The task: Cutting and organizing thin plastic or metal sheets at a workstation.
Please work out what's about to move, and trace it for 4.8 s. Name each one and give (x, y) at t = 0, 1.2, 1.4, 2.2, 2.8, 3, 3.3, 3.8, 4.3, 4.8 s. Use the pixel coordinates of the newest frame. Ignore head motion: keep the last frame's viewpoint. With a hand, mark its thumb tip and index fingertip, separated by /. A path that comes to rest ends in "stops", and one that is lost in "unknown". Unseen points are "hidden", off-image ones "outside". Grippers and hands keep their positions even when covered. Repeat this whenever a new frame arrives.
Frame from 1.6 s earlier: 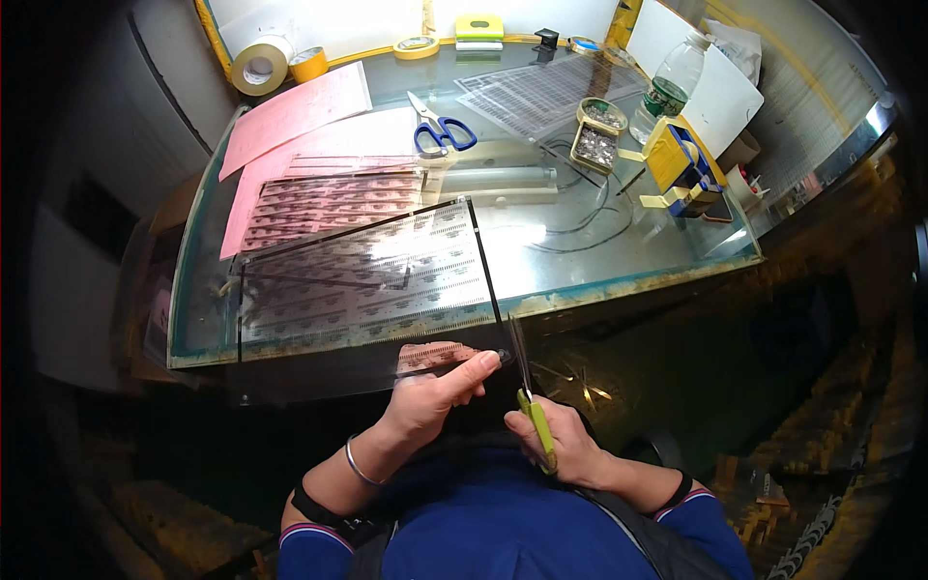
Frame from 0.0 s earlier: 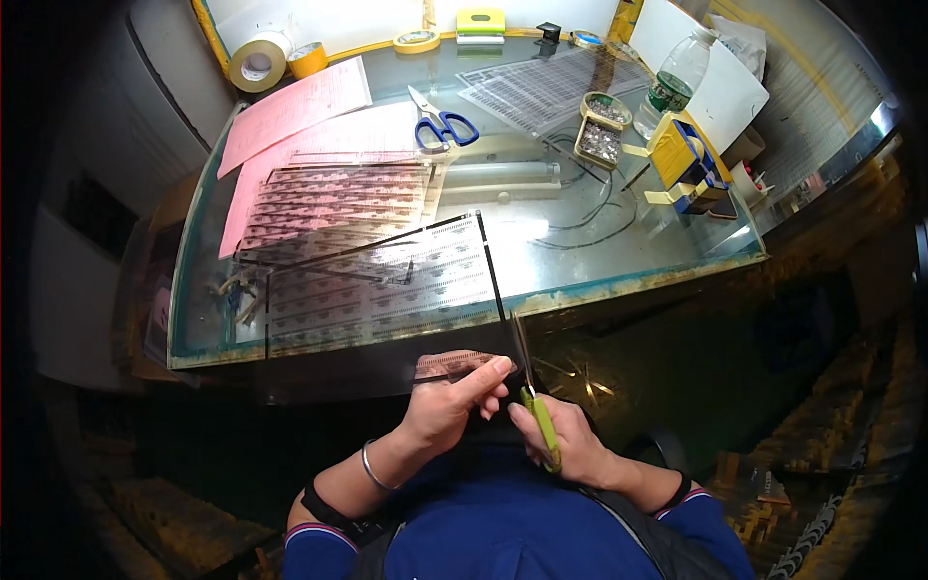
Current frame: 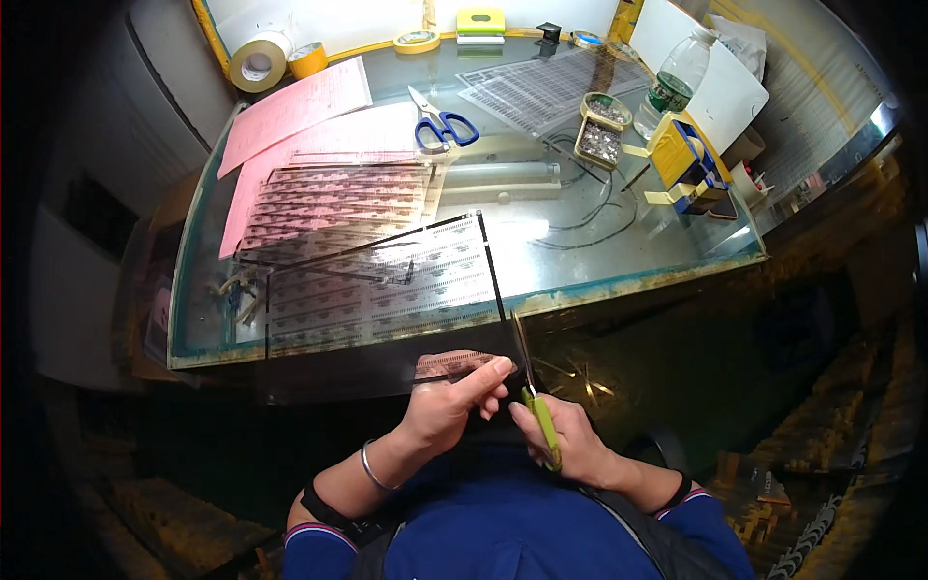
green-handled scissors: (532, 396) (557, 370) (560, 365) (606, 365) (539, 403) (539, 402) (543, 399) (546, 386) (547, 385) (536, 385)
transparent printed film sheet with black border: (389, 313) (412, 350) (413, 352) (385, 311) (379, 311) (381, 309) (385, 310) (389, 314) (395, 312) (394, 324)
left hand: (500, 363)/(506, 365) (537, 425)/(541, 429) (539, 429)/(540, 435) (472, 438)/(463, 444) (473, 388)/(476, 396) (476, 389)/(479, 397) (484, 390)/(484, 399) (501, 368)/(508, 378) (506, 367)/(515, 377) (516, 364)/(530, 379)
right hand: (515, 413)/(530, 432) (537, 383)/(537, 395) (540, 377)/(539, 393) (590, 382)/(608, 407) (531, 425)/(547, 436) (530, 425)/(546, 434) (533, 424)/(555, 433) (528, 410)/(553, 430) (528, 411)/(546, 432) (520, 408)/(525, 417)

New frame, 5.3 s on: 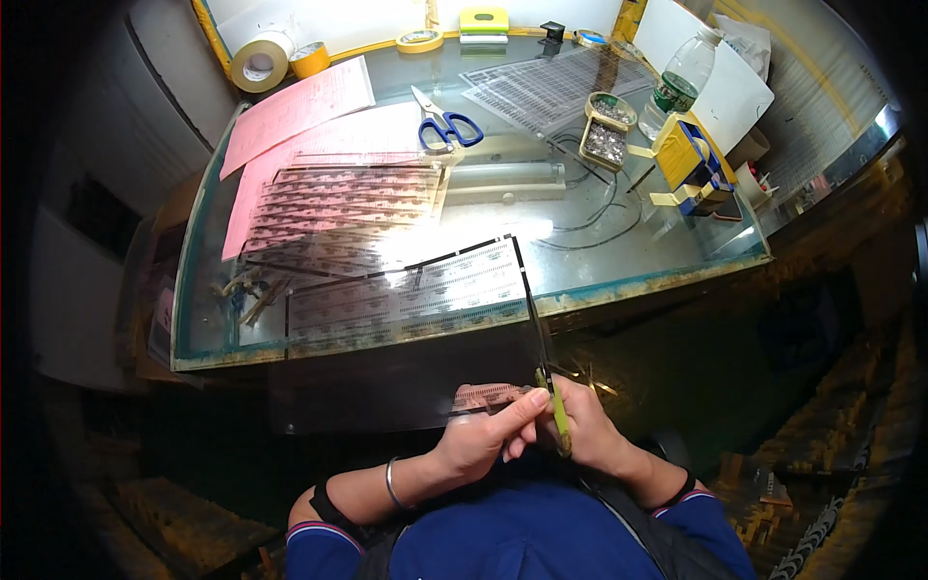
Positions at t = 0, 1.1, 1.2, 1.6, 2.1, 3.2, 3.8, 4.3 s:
green-handled scissors: (548, 376) (552, 377) (552, 377) (554, 368) (560, 363) (594, 348) (593, 338) (617, 218)
transparent printed film sheet with black border: (410, 344) (412, 345) (411, 346) (415, 352) (420, 362) (462, 343) (312, 243) (362, 287)
left hand: (537, 391)/(543, 409) (543, 397)/(545, 419) (542, 398)/(545, 421) (549, 407)/(546, 432) (560, 421)/(560, 440) (562, 443)/(559, 462) (217, 296)/(219, 295) (247, 283)/(233, 259)
right hand: (533, 410)/(536, 408) (537, 405)/(540, 404) (536, 406)/(540, 403) (537, 398)/(542, 396) (536, 387)/(547, 397) (586, 353)/(555, 371) (570, 346)/(557, 365) (620, 245)/(633, 202)

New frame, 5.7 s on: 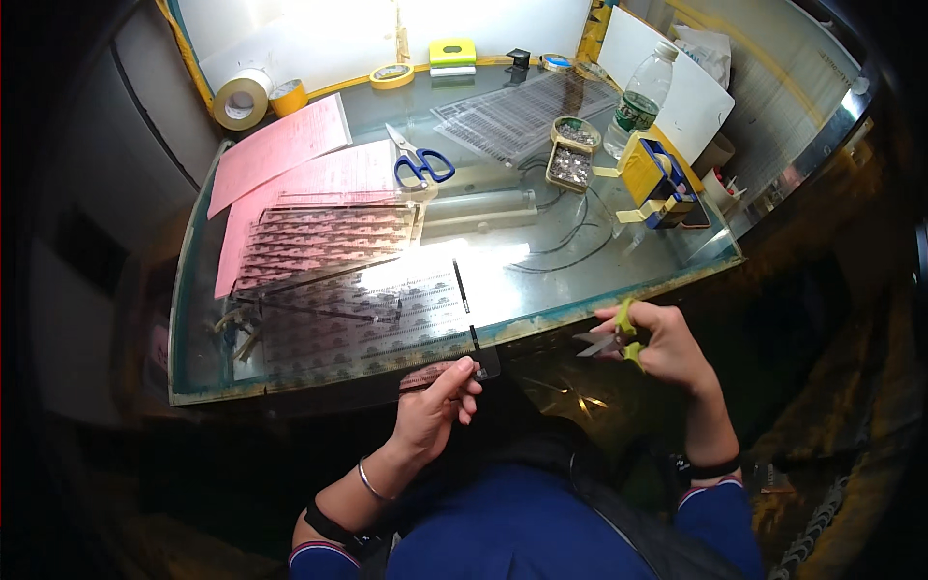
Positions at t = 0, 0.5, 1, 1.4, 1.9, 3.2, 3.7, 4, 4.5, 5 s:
green-handled scissors: (621, 336) (515, 403) (517, 391) (515, 407) (521, 406) (542, 382) (556, 373) (577, 378) (556, 411) (525, 417)
transparent printed film sheet with black border: (371, 331) (387, 329) (391, 329) (373, 331) (382, 349) (407, 381) (405, 381) (386, 361) (369, 340) (369, 340)
left hand: (462, 362)/(475, 368) (482, 345)/(490, 351) (497, 352)/(503, 364) (479, 369)/(481, 375) (492, 392)/(492, 398) (526, 443)/(522, 451) (518, 454)/(509, 467) (491, 461)/(475, 470) (459, 406)/(459, 420) (464, 407)/(462, 418)
right hand: (604, 344)/(611, 329) (504, 423)/(488, 422) (497, 404)/(483, 393) (501, 426)/(508, 441) (501, 421)/(516, 439) (520, 398)/(530, 417) (537, 386)/(543, 409) (562, 396)/(582, 416) (547, 433)/(563, 438) (520, 440)/(546, 448)

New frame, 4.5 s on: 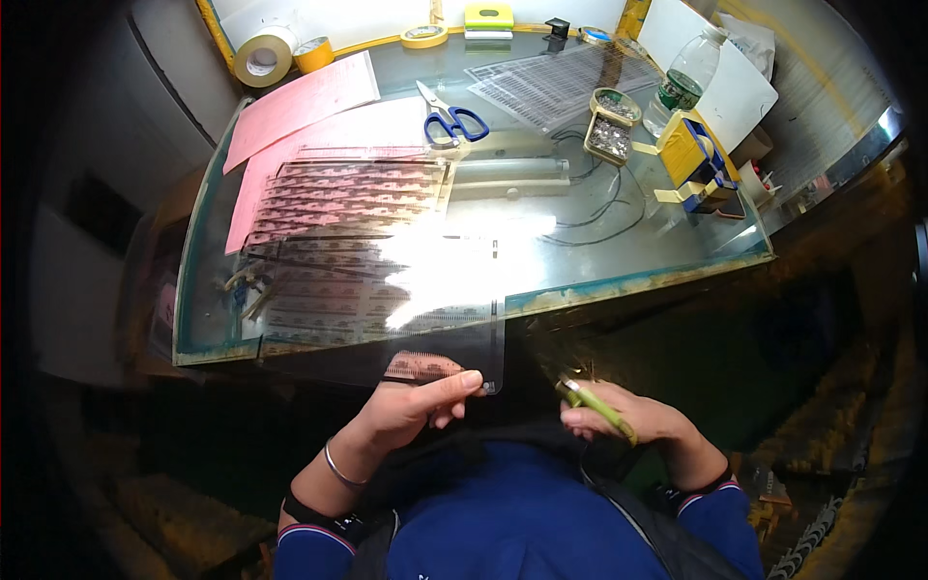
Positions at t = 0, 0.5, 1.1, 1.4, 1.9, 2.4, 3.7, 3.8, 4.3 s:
green-handled scissors: (574, 391) (543, 396) (541, 386) (534, 381) (526, 385) (533, 379) (543, 366) stops
transparent printed film sheet with black border: (383, 304) (383, 304) (370, 307) (377, 311) (380, 318) (396, 332) (408, 362) (407, 362) (397, 337)
left hand: (475, 380)/(474, 395) (480, 382)/(477, 393) (485, 374)/(482, 384) (492, 361)/(493, 372) (502, 362)/(504, 370) (518, 377)/(517, 393) (540, 412)/(540, 431) (540, 414)/(543, 432) (514, 383)/(514, 406)
right hand: (564, 415)/(579, 420) (537, 421)/(562, 430) (529, 412)/(567, 425) (515, 406)/(541, 425) (508, 405)/(523, 423) (517, 403)/(522, 410) (522, 389)/(530, 397) (523, 383)/(533, 399) (524, 392)/(522, 402)

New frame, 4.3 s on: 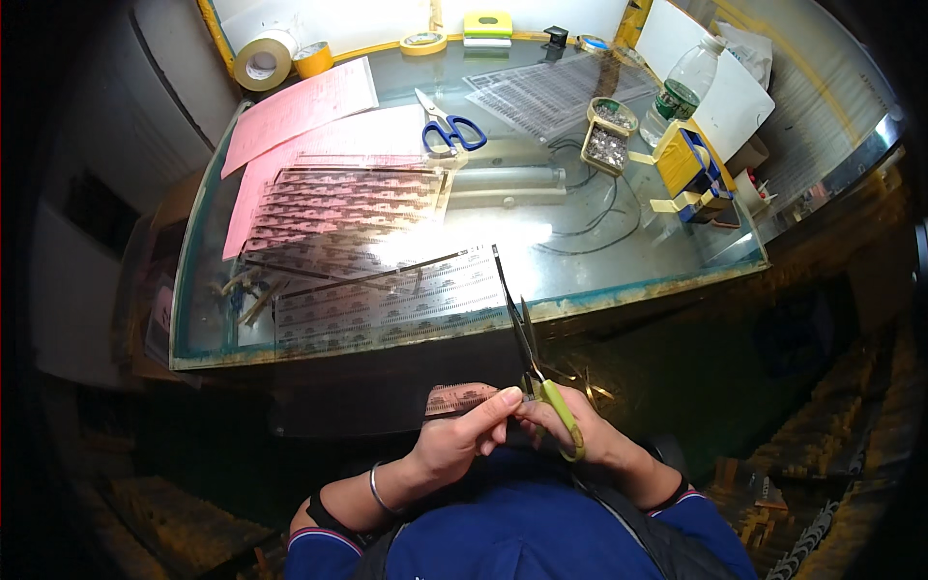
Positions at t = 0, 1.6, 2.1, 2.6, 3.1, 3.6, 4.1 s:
green-handled scissors: (541, 381) (552, 364) (551, 355) (615, 351) (764, 268) (767, 197) (758, 180)
transparent printed film sheet with black border: (396, 345) (418, 361) (434, 366) (448, 357) (310, 312) (304, 254) (345, 235)
left hand: (513, 393)/(512, 415) (537, 424)/(543, 444) (556, 420)/(561, 449) (549, 429)/(548, 457) (281, 422)/(286, 410) (192, 306)/(195, 288) (271, 210)/(244, 194)
right hand: (522, 402)/(519, 411) (529, 382)/(538, 400) (516, 386)/(526, 374) (602, 351)/(583, 358) (753, 270)/(754, 302) (777, 194)/(768, 188) (783, 184)/(773, 171)

